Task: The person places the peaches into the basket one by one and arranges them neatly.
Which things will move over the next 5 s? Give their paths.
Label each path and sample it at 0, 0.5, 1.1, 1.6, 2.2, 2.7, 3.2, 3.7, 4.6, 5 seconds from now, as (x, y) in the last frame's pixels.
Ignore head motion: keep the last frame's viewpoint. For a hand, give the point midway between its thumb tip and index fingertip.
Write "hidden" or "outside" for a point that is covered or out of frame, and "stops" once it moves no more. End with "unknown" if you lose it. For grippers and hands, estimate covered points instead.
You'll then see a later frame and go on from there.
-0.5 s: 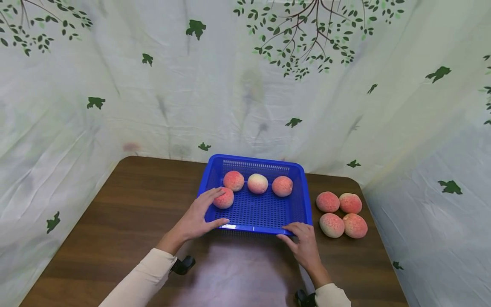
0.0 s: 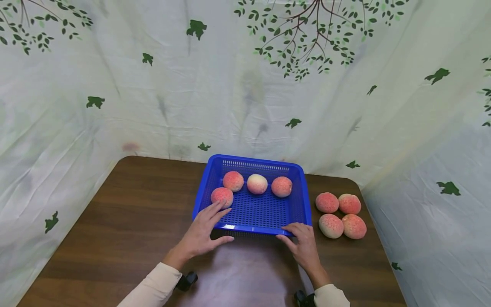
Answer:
cream and pink peach: (354, 227) (354, 227) (354, 227) (354, 227) (354, 227) (354, 227) (353, 225) (354, 225) (358, 226) (350, 217)
right hand: (272, 233) (272, 233) (272, 233) (273, 233) (279, 230) (342, 220) (344, 221) (346, 221) (355, 221) (346, 212)

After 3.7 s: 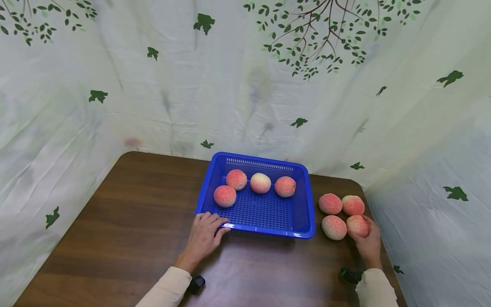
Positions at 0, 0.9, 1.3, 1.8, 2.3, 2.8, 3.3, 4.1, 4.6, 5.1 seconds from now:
cream and pink peach: (358, 227) (363, 229) (355, 220) (328, 205) (300, 194) (271, 190) (251, 194) (243, 199) stops
right hand: (349, 223) (359, 223) (351, 214) (323, 201) (295, 190) (266, 186) (247, 190) (240, 196) stops

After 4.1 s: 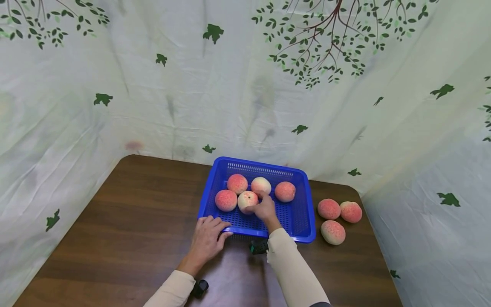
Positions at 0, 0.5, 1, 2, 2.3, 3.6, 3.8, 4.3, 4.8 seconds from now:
cream and pink peach: (248, 202) (248, 201) (248, 201) (251, 219) stops
right hand: (242, 200) (243, 199) (243, 198) (262, 194) (281, 193) (330, 217) (329, 221) (325, 225) (327, 225)

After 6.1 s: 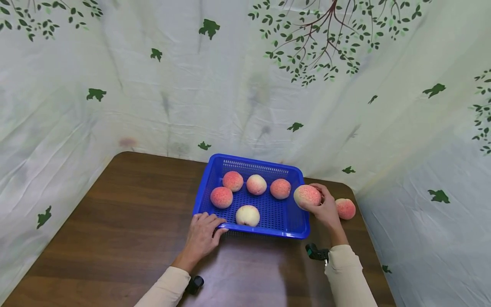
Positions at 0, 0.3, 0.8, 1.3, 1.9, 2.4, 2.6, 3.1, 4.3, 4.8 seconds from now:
speckled pink peach: (308, 197) (293, 193) (273, 195) (267, 198) (265, 203) stops
right hand: (299, 193) (283, 189) (263, 192) (257, 197) (255, 202) (253, 202) (252, 200) (257, 194) (323, 192) (337, 204)

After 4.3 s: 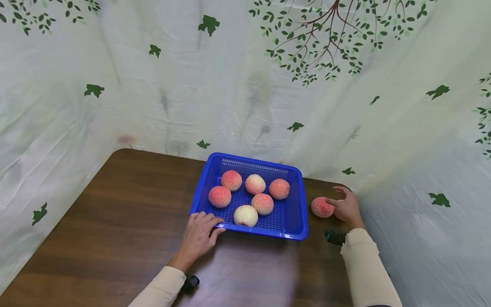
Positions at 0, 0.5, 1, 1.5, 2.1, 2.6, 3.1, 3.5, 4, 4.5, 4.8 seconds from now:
pink and cream peach: (344, 211) (344, 211) (344, 213) (348, 218) (344, 199) (323, 186) (295, 180) (277, 180) (260, 183) (245, 189) (240, 194)
right hand: (323, 193) (336, 205) (334, 212) (338, 214) (334, 193) (313, 181) (283, 175) (266, 177) (248, 179) (233, 188) (228, 193)

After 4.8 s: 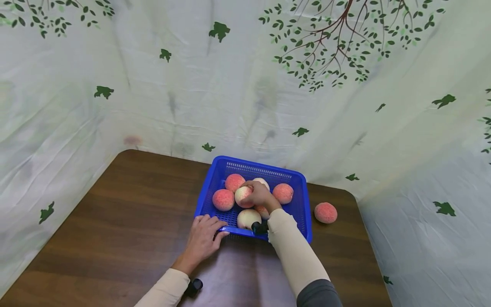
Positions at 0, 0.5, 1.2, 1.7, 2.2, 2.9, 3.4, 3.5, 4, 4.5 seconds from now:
right hand: (233, 195) (232, 195) (234, 195) (234, 196) (234, 195) (251, 189) (278, 186) (282, 186) (302, 188) (314, 197)

